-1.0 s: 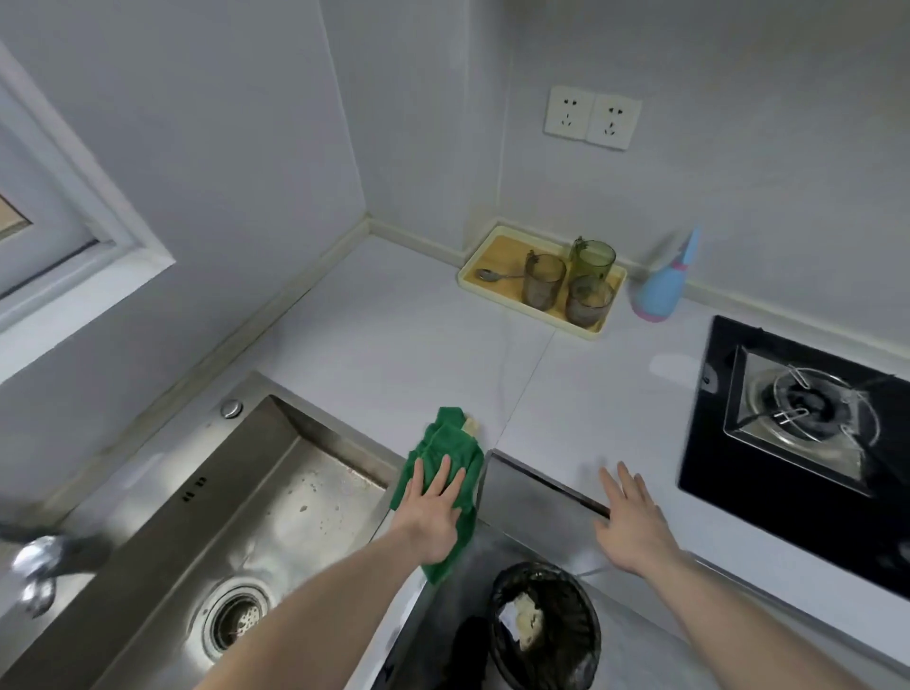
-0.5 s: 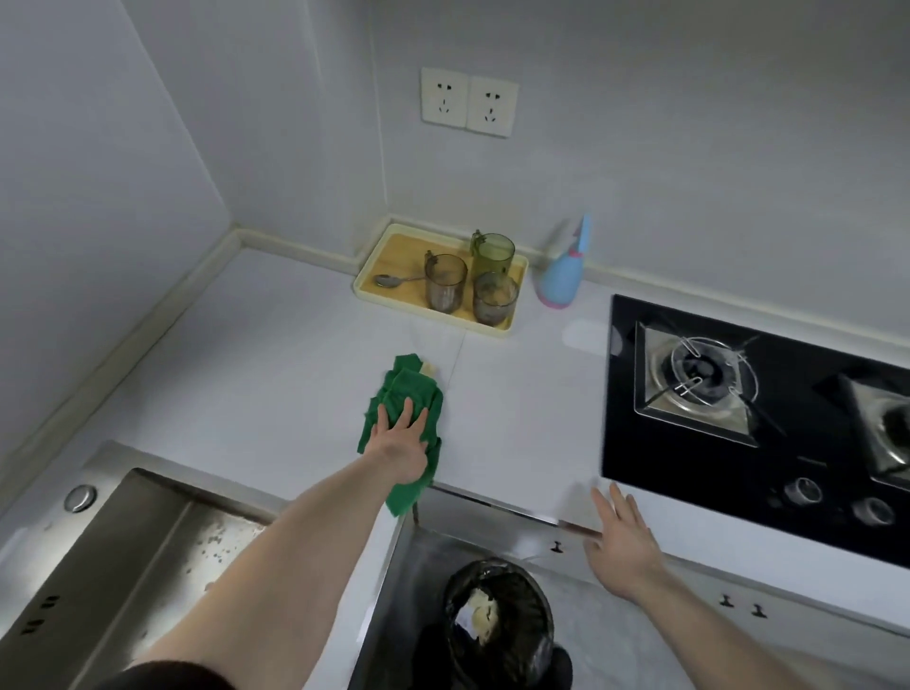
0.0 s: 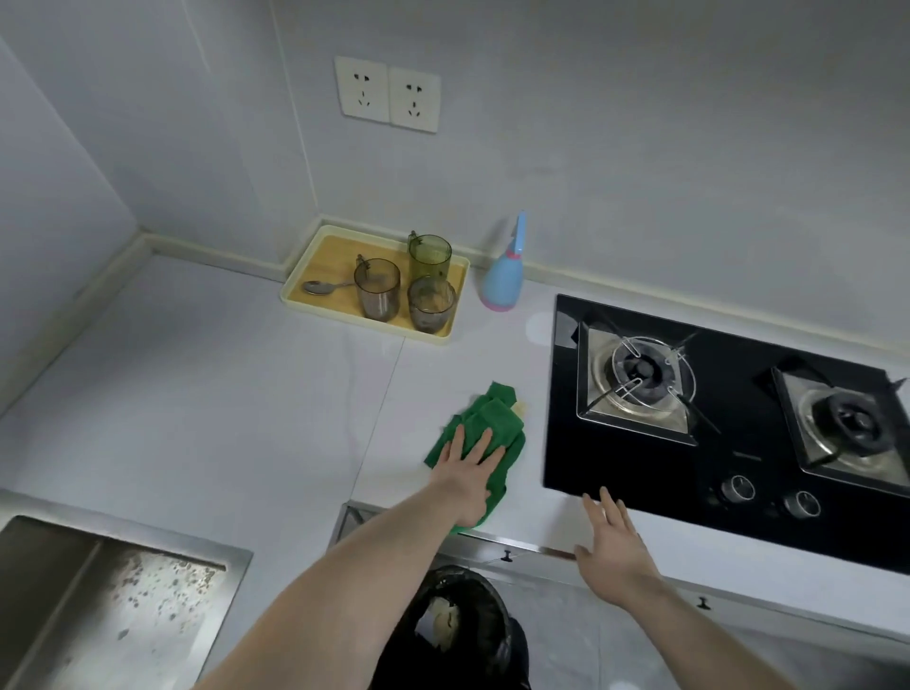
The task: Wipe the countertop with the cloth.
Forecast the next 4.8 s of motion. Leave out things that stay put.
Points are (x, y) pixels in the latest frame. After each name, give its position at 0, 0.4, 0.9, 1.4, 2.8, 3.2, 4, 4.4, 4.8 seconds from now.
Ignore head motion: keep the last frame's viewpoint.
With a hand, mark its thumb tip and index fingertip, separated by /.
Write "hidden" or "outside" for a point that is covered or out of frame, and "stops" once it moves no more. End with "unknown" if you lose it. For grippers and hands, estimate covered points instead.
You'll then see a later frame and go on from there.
green cleaning cloth: (481, 445) (478, 399) (558, 400) (687, 504) (611, 507) (449, 586) (459, 398) (386, 647) (304, 432)
left hand: (487, 485)/(500, 441) (495, 416)/(489, 384) (575, 434)/(570, 400) (707, 566)/(707, 515) (463, 603)/(462, 531) (357, 652)/(350, 571) (261, 688)/(256, 599) outside/(246, 608) outside/(219, 629)
right hand: (581, 543)/(590, 490) (626, 524)/(628, 473) (673, 536)/(670, 479) (780, 575)/(760, 518) (630, 561)/(604, 515) (507, 606)/(454, 594) (451, 436)/(443, 401) (409, 604)/(355, 617) (320, 432)/(296, 411)

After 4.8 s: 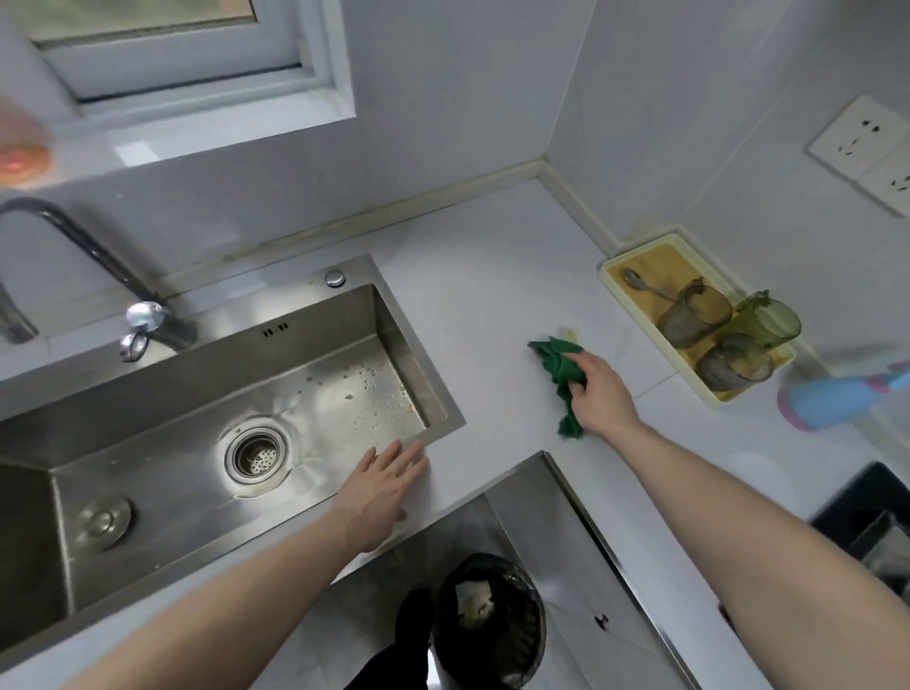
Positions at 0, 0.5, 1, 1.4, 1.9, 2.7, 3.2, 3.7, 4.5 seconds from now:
green cleaning cloth: (563, 376) (481, 479) (699, 505) (570, 647) outside outside outside outside outside
left hand: (404, 499)/(425, 448) (394, 504)/(423, 453) (414, 579)/(438, 520) outside/(418, 647) outside outside outside outside outside
right hand: (576, 386)/(569, 357) (519, 511)/(482, 487) (715, 532)/(700, 497) (597, 653)/(560, 621) outside outside outside outside outside

